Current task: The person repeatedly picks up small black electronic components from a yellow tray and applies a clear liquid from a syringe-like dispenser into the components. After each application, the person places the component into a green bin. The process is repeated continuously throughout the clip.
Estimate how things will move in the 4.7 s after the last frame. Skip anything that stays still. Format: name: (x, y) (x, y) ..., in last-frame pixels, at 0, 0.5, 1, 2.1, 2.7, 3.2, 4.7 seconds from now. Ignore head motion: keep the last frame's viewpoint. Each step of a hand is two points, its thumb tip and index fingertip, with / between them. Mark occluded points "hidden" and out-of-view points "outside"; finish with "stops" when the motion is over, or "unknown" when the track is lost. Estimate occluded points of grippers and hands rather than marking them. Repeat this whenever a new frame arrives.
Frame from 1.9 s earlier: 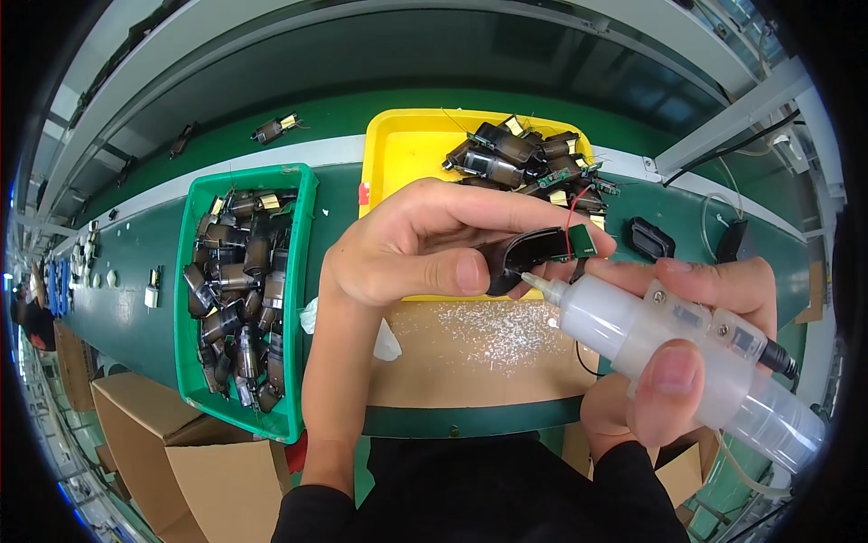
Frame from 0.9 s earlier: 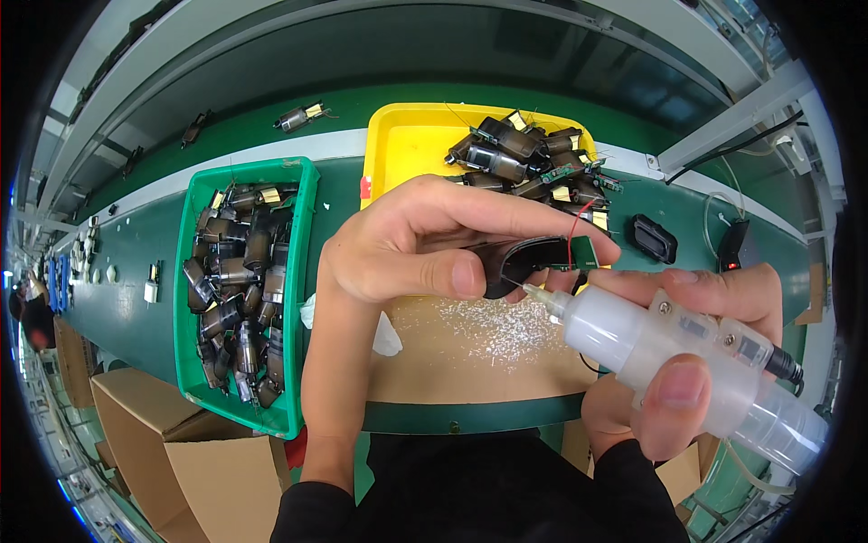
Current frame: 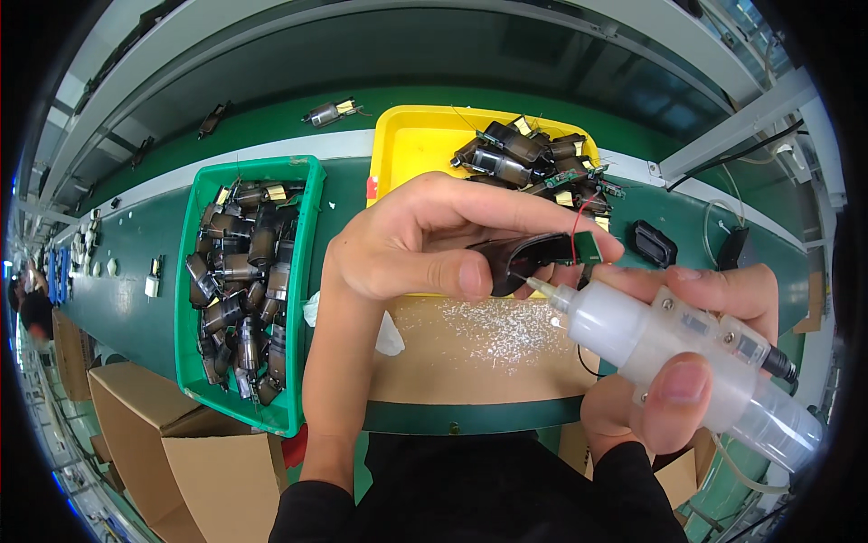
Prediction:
translucent syringe dispenser: (682, 368) (753, 373) (763, 346) (711, 341) (699, 356) (677, 368) (679, 369)
black electronic component: (515, 259) (230, 259) hidden hidden hidden hidden hidden
black electronic component: (330, 111) (330, 111) (363, 96) (528, 236) (520, 235) (513, 242) (501, 244)
left hand: (481, 289)/(575, 222) (233, 258)/(220, 218) (359, 106)/(359, 89) (527, 216)/(590, 181) (528, 257)/(584, 187) (508, 280)/(567, 192) (485, 314)/(559, 198)
right hand: (699, 366)/(688, 272) (786, 359)/(769, 273) (795, 335)/(773, 260) (745, 330)/(706, 250) (674, 348)/(692, 272) (647, 342)/(633, 266) (656, 363)/(692, 278)

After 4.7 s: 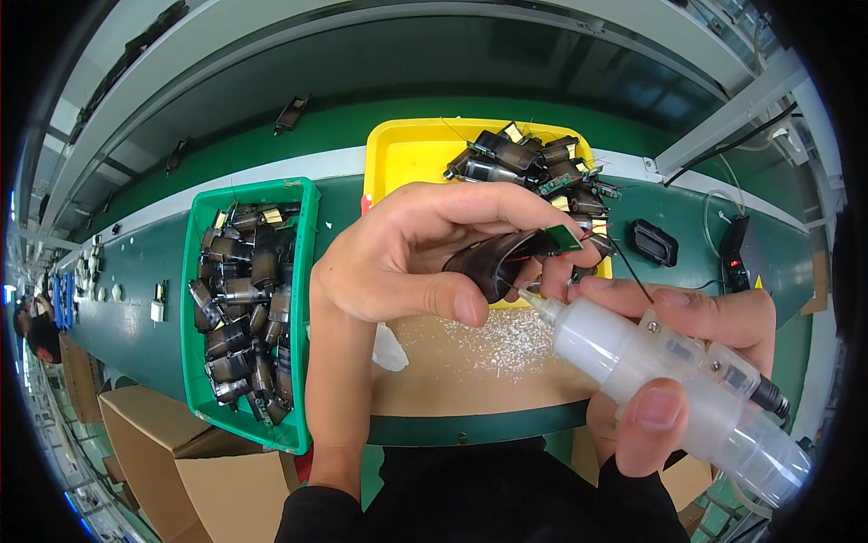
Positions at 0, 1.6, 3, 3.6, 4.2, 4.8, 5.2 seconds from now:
translucent syringe dispenser: (671, 388) (721, 260) (714, 352) (695, 349) (681, 362) stops
black electronic component: hidden (502, 252) (537, 235) (548, 230) (549, 229) (534, 235) (528, 242)
left hand: (474, 344)/(547, 215) (507, 273)/(498, 245) (496, 219)/(573, 177) (522, 258)/(567, 189) (522, 263)/(560, 189) (513, 275)/(560, 191) (507, 284)/(562, 203)
right hand: (644, 387)/(686, 291) (743, 240)/(716, 194) (714, 337)/(707, 259) (662, 330)/(684, 265) (621, 351)/(647, 274) (624, 319)/(627, 260) (657, 351)/(681, 273)

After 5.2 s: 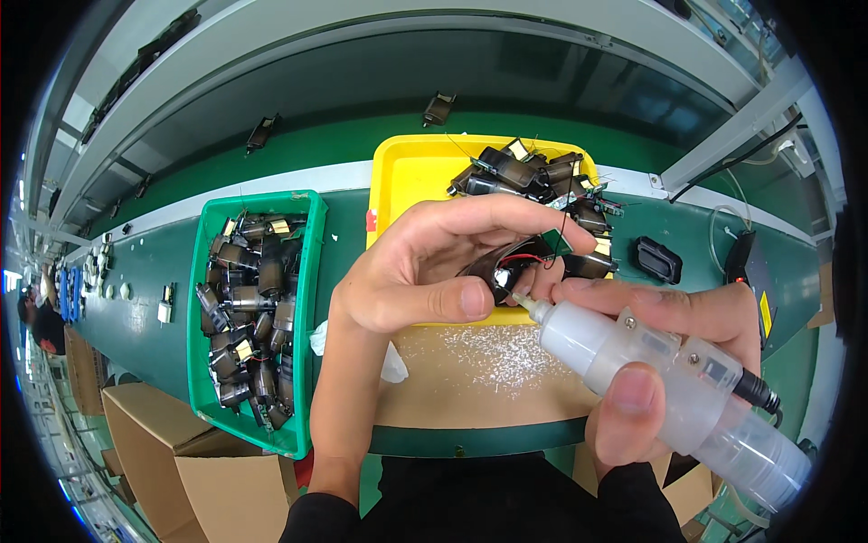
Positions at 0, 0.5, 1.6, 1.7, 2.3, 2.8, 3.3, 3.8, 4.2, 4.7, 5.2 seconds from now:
translucent syringe dispenser: (665, 390) (664, 389) (765, 347) (768, 343) (768, 335) (713, 371) (696, 372) (681, 392) (680, 397) (677, 406) (678, 408)
black electronic component: (505, 267) (495, 269) (240, 272) stops
black electronic component: (438, 109) (438, 109) (438, 109) (438, 109) (549, 100) (545, 267) (530, 260) (528, 270) (520, 278) (513, 283) (511, 286)
left hand: (484, 307)/(554, 225) (479, 308)/(556, 227) (371, 147)/(360, 120) (411, 128)/(399, 108) (535, 117)/(534, 99) (508, 242)/(582, 196) (520, 273)/(573, 209) (510, 315)/(563, 218) (490, 327)/(564, 223) (492, 331)/(554, 233) (486, 340)/(558, 235)
right hand: (628, 377)/(668, 297) (636, 368)/(662, 296) (789, 327)/(766, 256) (791, 324)/(769, 253) (775, 293)/(755, 250) (718, 353)/(706, 275) (682, 353)/(686, 281) (661, 379)/(692, 296) (652, 393)/(695, 306) (637, 415)/(686, 317) (666, 390)/(670, 311)

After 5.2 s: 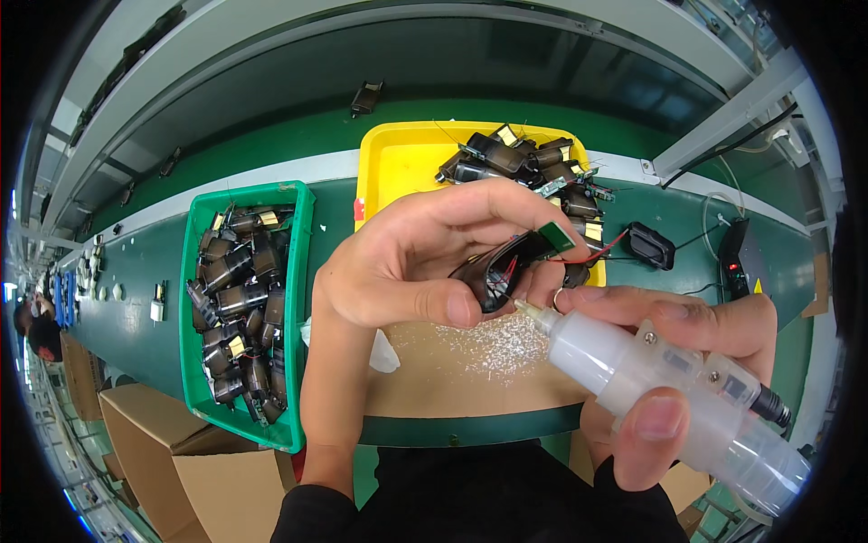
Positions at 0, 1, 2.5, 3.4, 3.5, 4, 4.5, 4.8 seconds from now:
translucent syringe dispenser: (671, 398) (737, 369) (677, 388) (644, 409) (641, 409) (639, 416) (636, 419) (642, 414)
black electronic component: (496, 273) (224, 250) hidden hidden hidden hidden hidden hidden
black electronic component: hidden (357, 101) (486, 272) (464, 288) (460, 289) (449, 293) (441, 295) (450, 290)
left hand: (470, 329)/(546, 220) (242, 226)/(221, 194) (460, 282)/(530, 220) (441, 351)/(532, 246) (440, 354)/(531, 250) (429, 367)/(525, 264) (425, 371)/(520, 270) (437, 367)/(521, 262)
right hand: (659, 379)/(662, 297) (769, 368)/(744, 268) (660, 384)/(669, 286) (576, 394)/(584, 316) (575, 399)/(585, 320) (564, 414)/(622, 321) (561, 420)/(626, 323) (568, 410)/(636, 309)

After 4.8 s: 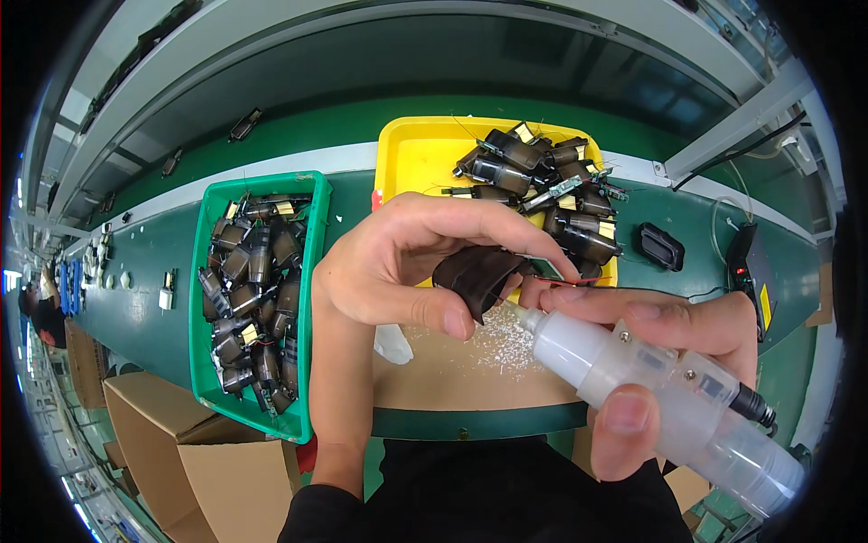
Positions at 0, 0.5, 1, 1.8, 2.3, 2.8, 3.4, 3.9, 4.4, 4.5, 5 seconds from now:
translucent syringe dispenser: (659, 399) (734, 383) (755, 360) (745, 358) (695, 373) (680, 388) (667, 406) stops
black electronic component: (479, 276) (248, 260) (256, 250) stops
black electronic component: (499, 174) (499, 174) (504, 172) (455, 175) (534, 261) (510, 281) (507, 287) (486, 291) (484, 291) (487, 291) (477, 293)
left hand: (460, 353)/(542, 253) (275, 258)/(266, 208) (485, 213)/(490, 184) (418, 115)/(494, 108) (490, 290)/(568, 204) (485, 342)/(558, 204) (488, 391)/(549, 243) (483, 386)/(545, 249) (479, 381)/(545, 247) stops
right hand: (589, 396)/(653, 298) (759, 404)/(750, 291) (777, 330)/(757, 258) (751, 325)/(737, 257) (687, 366)/(695, 277) (656, 382)/(686, 289) (608, 408)/(668, 312) (608, 405)/(656, 309) (606, 419)/(668, 316) (609, 419)/(670, 316) (626, 429)/(675, 317)

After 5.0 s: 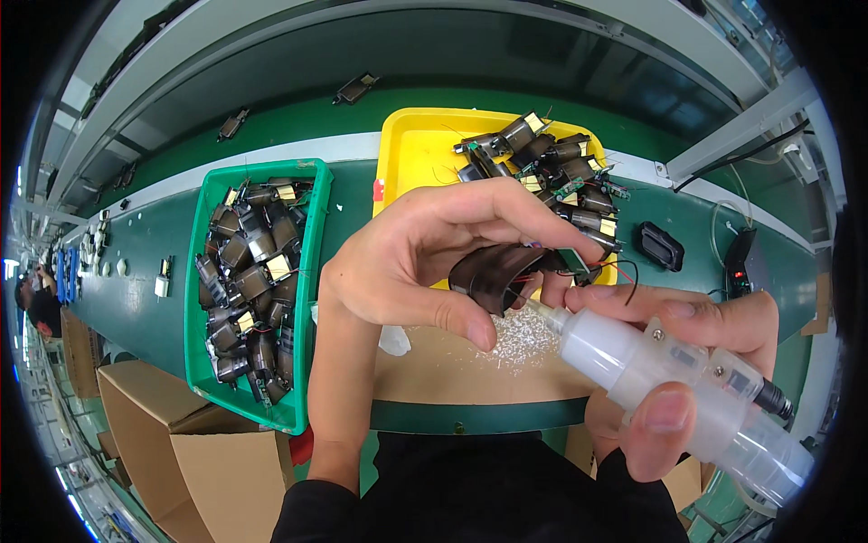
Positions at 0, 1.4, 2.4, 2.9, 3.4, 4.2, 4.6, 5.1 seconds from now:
translucent syringe dispenser: (681, 394) (763, 366) (685, 389) (682, 395) (668, 397) (671, 401) (673, 399) (721, 391)
black electronic component: (495, 274) (265, 254) stops
black electronic component: (483, 164) (496, 144) (510, 264) (511, 272) (497, 280) (493, 281) (491, 280) (388, 236)
left hand: (487, 368)/(554, 235) (506, 158)/(492, 139) (488, 286)/(553, 206) (488, 313)/(543, 232) (455, 332)/(546, 236) (462, 344)/(535, 243) (458, 345)/(533, 239) (404, 259)/(419, 183)
right hand: (640, 418)/(686, 308) (794, 356)/(778, 267) (677, 389)/(694, 293) (653, 399)/(685, 296) (611, 403)/(684, 300) (609, 406)/(680, 299) (617, 402)/(686, 296) (754, 399)/(739, 285)

